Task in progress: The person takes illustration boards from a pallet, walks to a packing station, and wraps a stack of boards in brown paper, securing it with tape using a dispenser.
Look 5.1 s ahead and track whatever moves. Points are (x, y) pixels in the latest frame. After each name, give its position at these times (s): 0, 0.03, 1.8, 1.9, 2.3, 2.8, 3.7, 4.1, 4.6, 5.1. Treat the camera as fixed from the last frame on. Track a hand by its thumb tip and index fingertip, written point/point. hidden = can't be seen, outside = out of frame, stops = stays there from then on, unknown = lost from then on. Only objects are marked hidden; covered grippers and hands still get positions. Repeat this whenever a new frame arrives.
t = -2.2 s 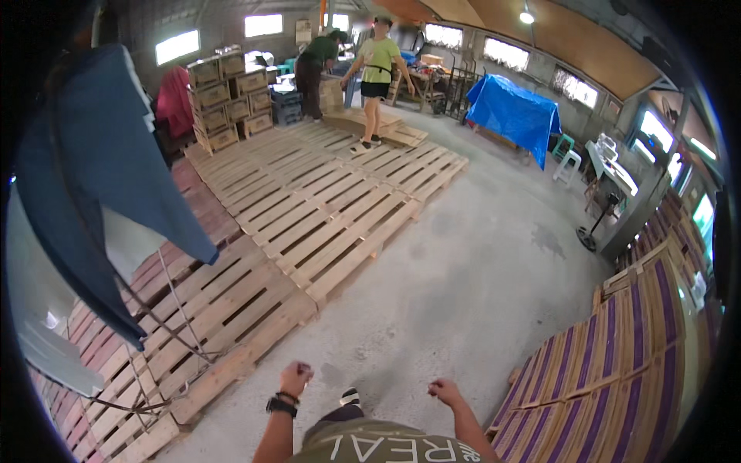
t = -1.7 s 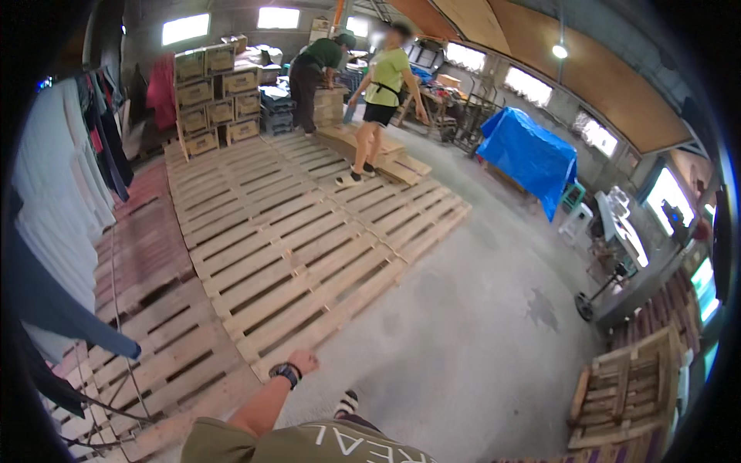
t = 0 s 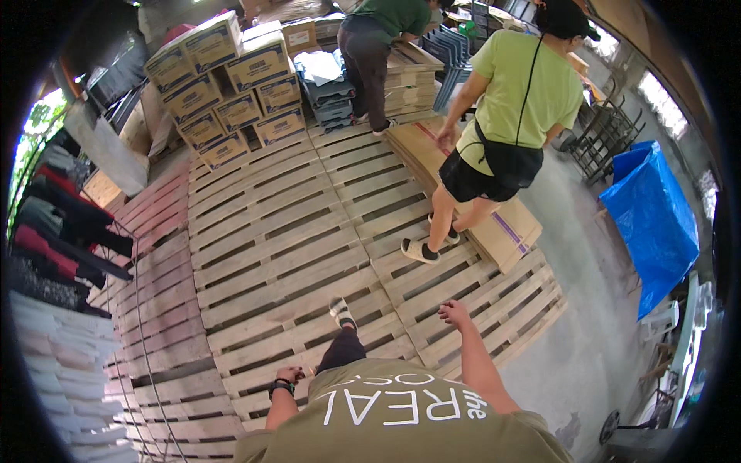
left hand: (301, 365)/(304, 369) (299, 362)/(301, 364) (316, 109)/(314, 111) (321, 122)/(318, 122) (337, 94)/(331, 99) (357, 102)/(353, 104) (378, 101)/(374, 104) (367, 108)/(364, 111) (361, 102)/(357, 106) (365, 100)/(363, 103)
right hand: (443, 308)/(443, 308) (439, 305)/(439, 306) (413, 143)/(414, 147) (418, 143)/(418, 147) (421, 128)/(420, 130) (428, 130)/(428, 133) (437, 127)/(436, 130) (431, 126)/(431, 129) (425, 121)/(424, 124) (426, 123)/(425, 126)

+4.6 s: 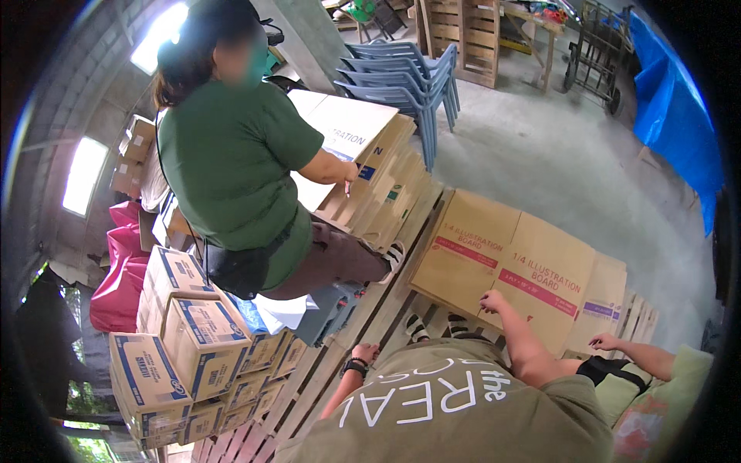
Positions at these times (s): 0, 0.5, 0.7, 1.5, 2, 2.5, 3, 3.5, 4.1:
left hand: (378, 342)/(377, 352) (382, 339)/(382, 343) (388, 338)/(386, 342) (389, 334)/(387, 337) (390, 334)/(389, 336) (391, 336)/(389, 339) (397, 331)/(391, 336) (391, 323)/(388, 331) (402, 323)/(394, 324)
right hand: (480, 303)/(479, 303) (483, 306)/(483, 306) (488, 308)/(488, 308) (490, 309)/(490, 309) (491, 308)/(490, 308) (490, 310)/(490, 310) (491, 314)/(491, 319) (476, 330)/(478, 331) (474, 339)/(475, 336)

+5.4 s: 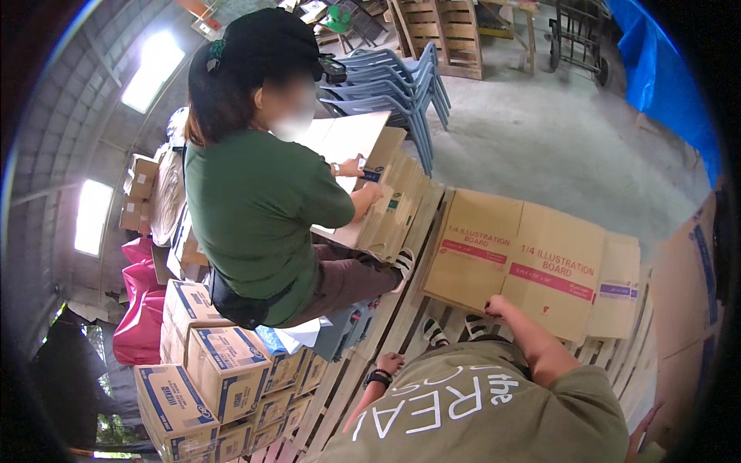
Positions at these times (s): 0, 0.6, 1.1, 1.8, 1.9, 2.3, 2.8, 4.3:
bundle of flattened cardboard boxes with blue print: (342, 139) (342, 139) (342, 139) (342, 139) (342, 139) (342, 139) (342, 139) outside
left hand: (404, 356)/(401, 358) (415, 348)/(412, 350) (417, 349)/(413, 351) (411, 363)/(406, 365) (411, 365)/(406, 367) (409, 370)/(405, 373) (410, 366)/(408, 374) (535, 394)/(550, 382)
right hand: (485, 313)/(484, 312) (498, 308)/(498, 308) (499, 304)/(499, 304) (481, 299)/(482, 299) (477, 298)/(478, 298) (469, 298)/(469, 297) (477, 237)/(472, 239) (684, 336)/(677, 325)

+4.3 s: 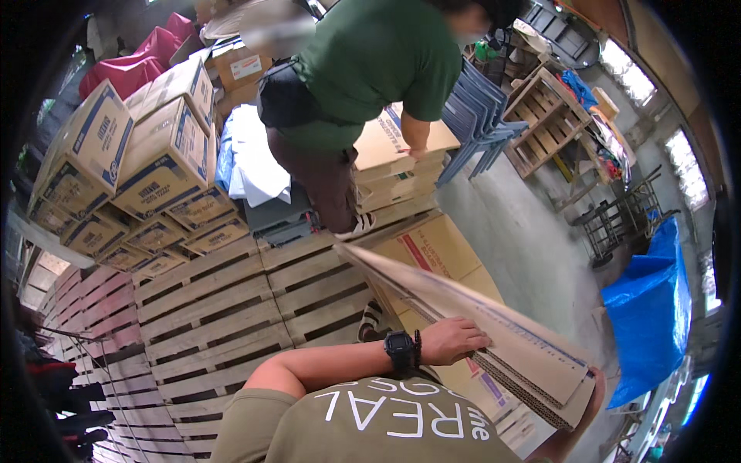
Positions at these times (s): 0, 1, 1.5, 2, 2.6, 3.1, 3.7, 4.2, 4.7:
bundle of flattened cardboard boxes with blue print: (486, 330) outside outside hidden hidden hidden hidden hidden hidden
left hand: (465, 352)/(488, 343) (386, 432)/(386, 419) outside outside outside unknown
right hand: (594, 377)/(589, 369) (440, 322)/(420, 320) (343, 437)/(308, 422) (267, 442)/(268, 438) (225, 444)/(227, 443) outside outside outside outside

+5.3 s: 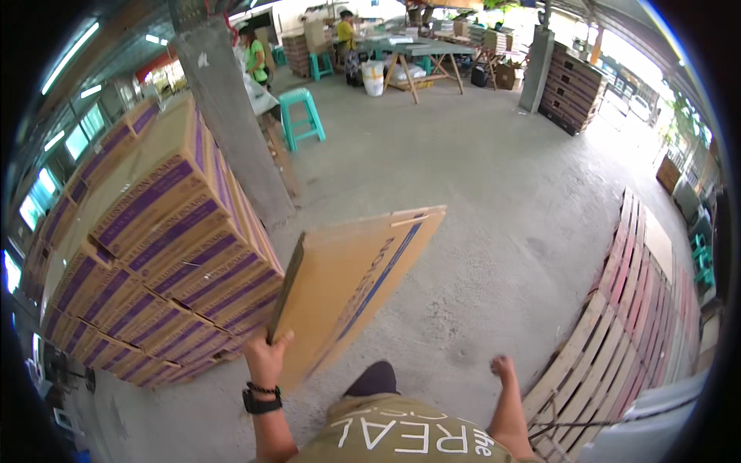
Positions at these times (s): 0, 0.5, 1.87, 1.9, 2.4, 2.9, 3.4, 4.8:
bundle of flattened cardboard boxes with blue print: (342, 295) (435, 174) (495, 94) (496, 93) (502, 78) (507, 72) (503, 61) (501, 79)
left hand: (287, 339)/(274, 332) (416, 177)/(410, 169) (482, 88)/(479, 86) (483, 88)/(480, 85) (489, 75)/(487, 74) (498, 65)/(497, 63) (491, 56)/(491, 55) (496, 75)/(497, 76)
right hand: (493, 360)/(492, 360) (526, 326)/(523, 326) (554, 202)/(554, 201) (557, 199)/(556, 199) (518, 80)/(518, 75) (525, 79)/(525, 79) (516, 60)/(516, 60) (503, 82)/(502, 83)

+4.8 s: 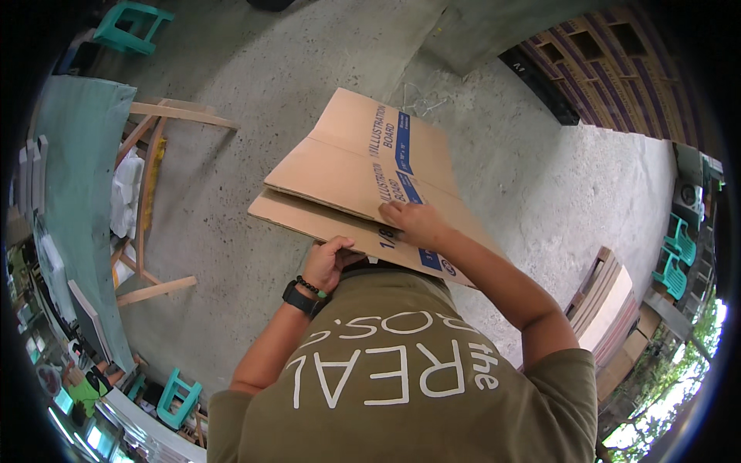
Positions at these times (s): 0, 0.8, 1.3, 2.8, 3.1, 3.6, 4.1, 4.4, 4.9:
bundle of flattened cardboard boxes with blue print: (376, 179) (407, 183) (397, 195) (401, 192) (409, 172) (460, 119) (475, 106) (477, 89) (464, 41)
left hand: (347, 239)/(353, 235) (344, 246)/(347, 242) (339, 250)/(344, 246) (355, 222)/(360, 216) (389, 167)/(391, 171) (434, 92)/(461, 62) (418, 145)/(420, 144) (427, 156)/(429, 151) (483, 17)/(488, 13)
right hand: (392, 227)/(387, 213) (435, 228)/(425, 217) (423, 252)/(417, 242) (417, 252)/(414, 233) (447, 207)/(446, 188) (499, 88)/(498, 75) (510, 67)/(510, 57) (510, 48)/(510, 38) (512, 55)/(524, 42)

